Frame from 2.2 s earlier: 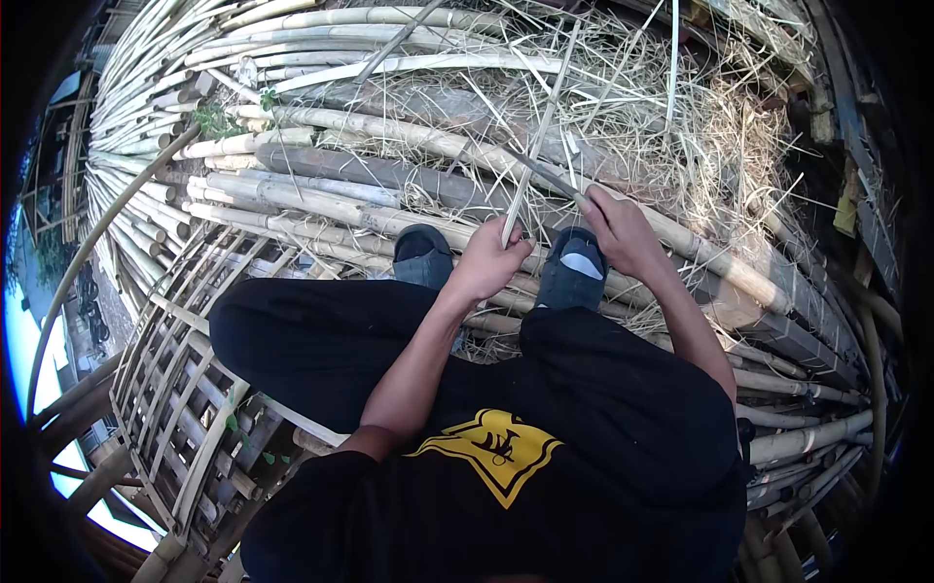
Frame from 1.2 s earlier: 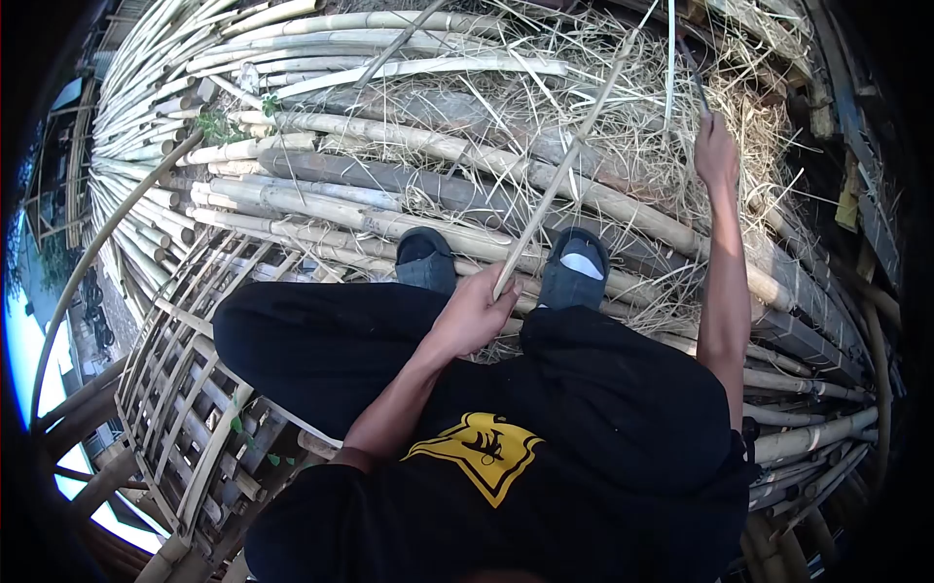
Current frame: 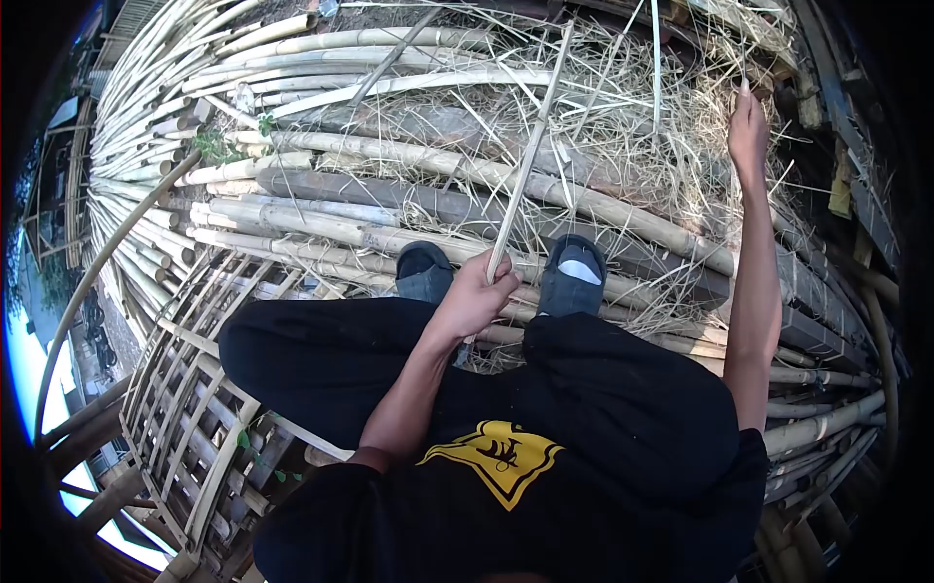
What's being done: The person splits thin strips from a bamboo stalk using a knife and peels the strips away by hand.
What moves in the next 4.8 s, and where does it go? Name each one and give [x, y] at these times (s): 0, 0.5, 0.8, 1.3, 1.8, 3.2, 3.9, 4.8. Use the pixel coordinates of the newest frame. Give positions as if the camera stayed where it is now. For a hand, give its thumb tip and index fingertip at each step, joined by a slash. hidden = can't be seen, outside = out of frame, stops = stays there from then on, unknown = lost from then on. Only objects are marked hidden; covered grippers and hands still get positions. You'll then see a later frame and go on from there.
flat bamboo strip: [528, 157] [532, 171] [565, 180] [550, 213] [593, 173] [539, 196] [527, 205] [523, 225]
knife with black handle: [744, 85] [554, 163] [727, 109] [628, 122] [686, 135] [565, 179] [540, 194] [593, 114]
left hand: [522, 274]/[498, 280] [517, 273]/[499, 280] [509, 317]/[482, 325] [533, 311]/[518, 316] [474, 241]/[481, 237] [541, 211]/[541, 199] [553, 224]/[545, 218] [541, 265]/[536, 256]
right hand: [742, 88]/[734, 101] [572, 172]/[590, 175] [729, 111]/[727, 129] [624, 119]/[608, 142] [660, 115]/[665, 132] [570, 202]/[583, 215] [562, 201]/[568, 198] [624, 116]/[629, 123]

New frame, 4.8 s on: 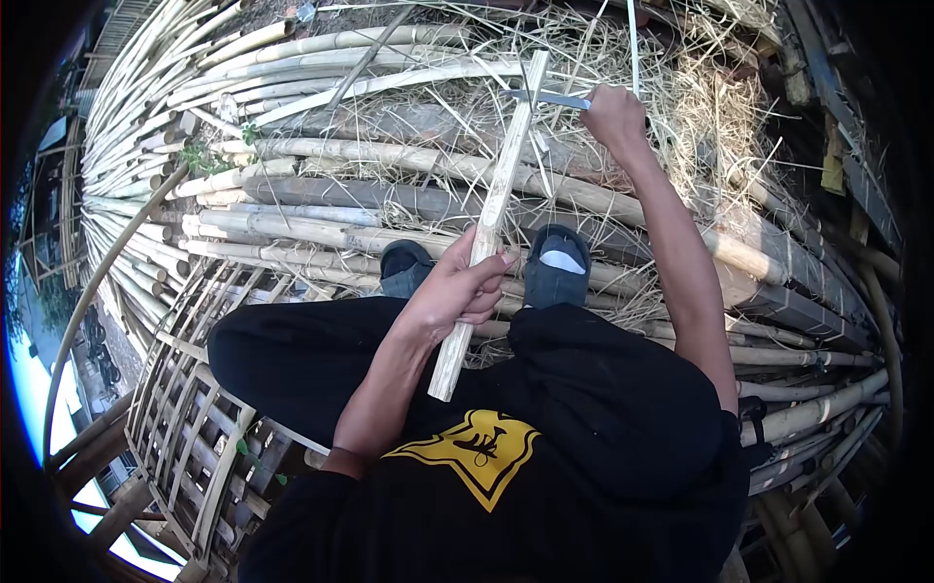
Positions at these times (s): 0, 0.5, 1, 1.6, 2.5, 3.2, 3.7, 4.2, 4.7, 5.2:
flat bamboo strip: [492, 219] [465, 217] [481, 191] [481, 192] [479, 198] [485, 209] [467, 215] [489, 213] [464, 221] [484, 231]
knife with black handle: [566, 101] [667, 87] [495, 194] [497, 203] [617, 101] [525, 168] [663, 113] [523, 185] [730, 97] [532, 180]
left hand: [511, 258]/[507, 249] [477, 263]/[479, 261] [490, 211]/[484, 221] [489, 213]/[476, 222] [487, 229]/[486, 246] [492, 242]/[487, 246] [467, 244]/[481, 265] [497, 228]/[497, 254] [458, 260]/[464, 283] [482, 260]/[483, 282]
right hand: [599, 100]/[605, 107] [653, 87]/[664, 113] [517, 209]/[534, 209] [514, 212]/[532, 210] [630, 124]/[638, 152] [539, 175]/[565, 176] [672, 130]/[676, 150] [546, 190]/[569, 189] [728, 101]/[730, 127] [556, 184]/[577, 184]

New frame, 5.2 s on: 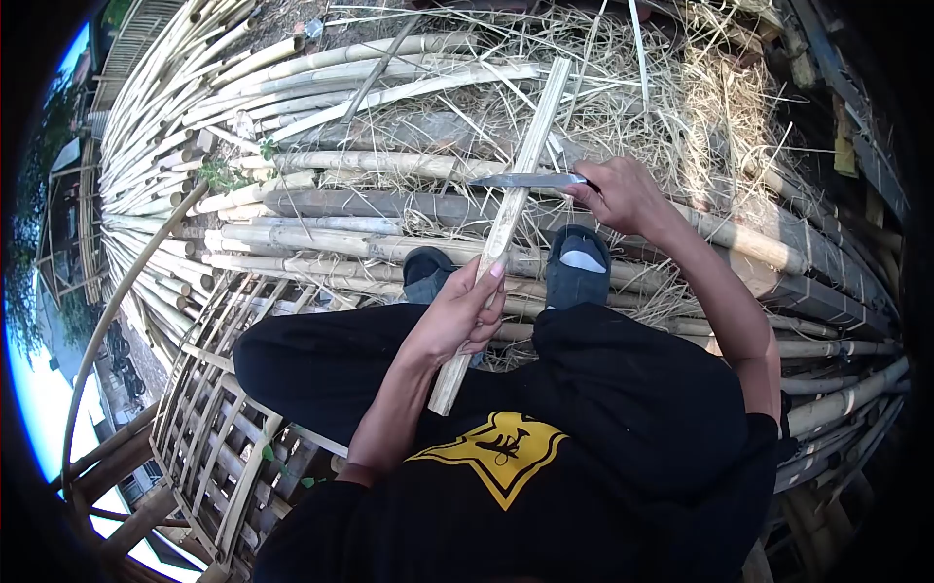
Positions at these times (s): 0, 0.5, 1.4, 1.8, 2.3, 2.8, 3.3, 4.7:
flat bamboo strip: [501, 233] [500, 238] [463, 229] [495, 211] [495, 240] [502, 214] [510, 239] [482, 253]
knife with black handle: [546, 181] [561, 154] [604, 99] [532, 168] [609, 90] [537, 189] [649, 92] [739, 56]
left hand: [500, 262]/[502, 283] [500, 267]/[502, 290] [449, 259]/[471, 292] [480, 237]/[499, 272] [477, 270]/[489, 305] [503, 240]/[508, 270] [496, 280]/[498, 309] [481, 289]/[480, 315]
right hand: [570, 184]/[591, 183] [574, 164]/[597, 159] [616, 123]/[626, 146] [557, 182]/[565, 180] [619, 107]/[632, 119] [564, 194]/[584, 204] [656, 99]/[664, 120] [739, 63]/[735, 68]

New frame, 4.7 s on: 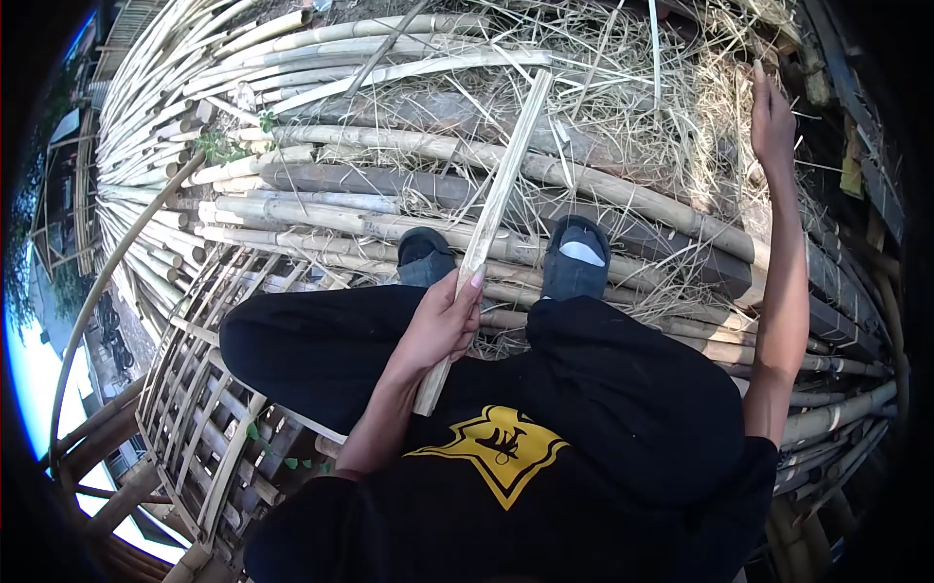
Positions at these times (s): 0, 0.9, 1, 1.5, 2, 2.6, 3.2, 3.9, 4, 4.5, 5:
flat bamboo strip: [483, 238] [518, 199] [520, 197] [503, 192] [515, 212] [517, 225] [508, 234] [510, 213] [510, 214] [515, 210] [508, 208]
knife with black handle: [759, 66] [592, 106] [580, 110] [528, 125] [544, 135] [577, 86] [743, 76] [545, 151] [545, 152] [688, 67] [540, 136]
left hand: [480, 274]/[477, 301] [529, 192]/[538, 213] [530, 190]/[539, 211] [516, 172]/[526, 187] [527, 175]/[533, 197] [530, 186]/[536, 204] [525, 206]/[529, 228] [528, 182]/[527, 205] [529, 184]/[525, 205] [533, 188]/[532, 214] [525, 180]/[521, 202]
right hand: [759, 72]/[753, 76] [581, 127]/[588, 146] [581, 134]/[598, 154] [547, 131]/[565, 129] [572, 135]/[585, 128] [607, 81]/[616, 82] [735, 94]/[746, 98] [577, 160]/[593, 158] [576, 159]/[590, 155] [673, 73]/[691, 92] [566, 144]/[585, 142]

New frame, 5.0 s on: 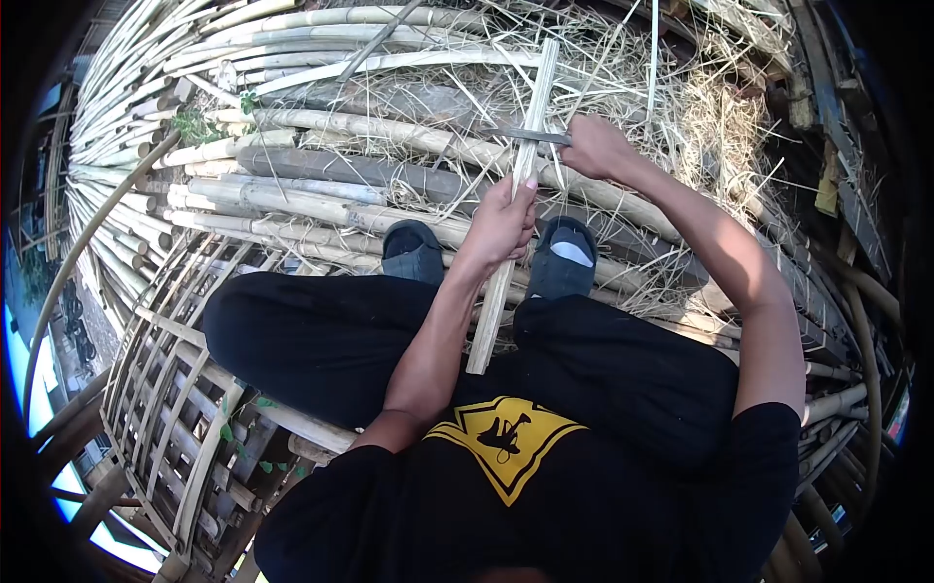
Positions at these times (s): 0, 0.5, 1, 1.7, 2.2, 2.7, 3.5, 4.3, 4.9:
knife with black handle: [543, 137] [694, 58] [548, 128] [730, 56] [541, 118] [653, 44] [543, 127] [540, 137] [698, 56]
left hand: [535, 178]/[529, 200] [534, 187]/[531, 211] [537, 183]/[535, 204] [534, 200]/[532, 225] [532, 180]/[529, 202] [542, 199]/[537, 224] [529, 181]/[528, 208] [534, 186]/[529, 211] [535, 200]/[530, 226]
right hand: [569, 147]/[585, 146] [697, 74]/[707, 85] [575, 144]/[589, 145] [729, 75]/[735, 89] [571, 136]/[582, 135] [666, 74]/[672, 84] [580, 137]/[591, 133] [569, 141]/[584, 139] [703, 83]/[710, 90]

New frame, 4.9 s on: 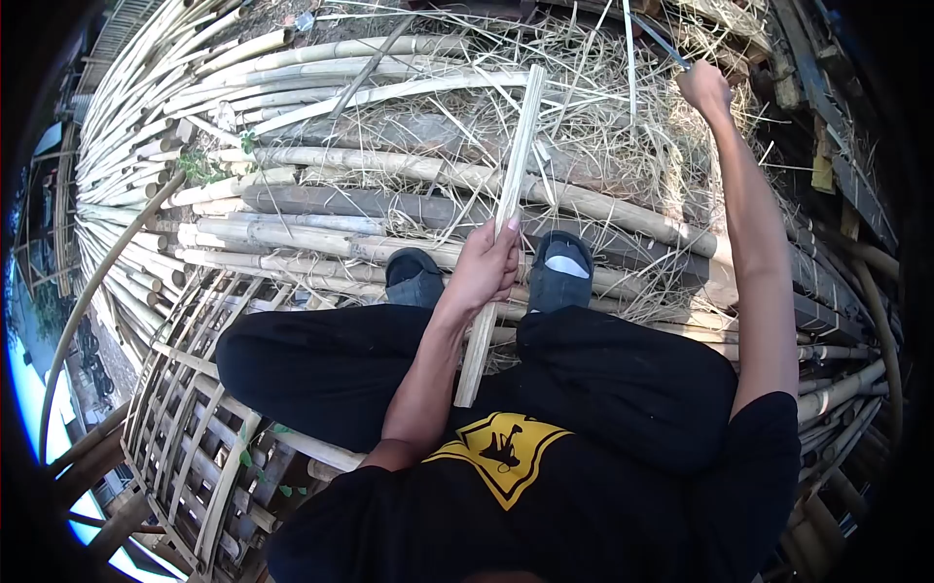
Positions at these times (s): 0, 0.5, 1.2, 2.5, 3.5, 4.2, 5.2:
flat bamboo strip: [504, 233] [492, 226] [513, 231] [499, 245] [495, 234] [510, 205] [494, 199]
knife with black handle: [671, 51] [524, 143] [636, 53] [702, 55] [533, 124] [544, 148] [500, 178]
left hand: [517, 220]/[515, 245] [500, 201]/[507, 224] [522, 225]/[524, 250] [509, 242]/[510, 267] [514, 225]/[514, 196] [528, 229]/[505, 190] [503, 209]/[499, 221]
right hand: [680, 78]/[688, 84] [551, 159]/[565, 157] [647, 81]/[653, 85] [705, 75]/[713, 81] [539, 152]/[557, 159] [522, 142]/[509, 155] [524, 187]/[539, 184]

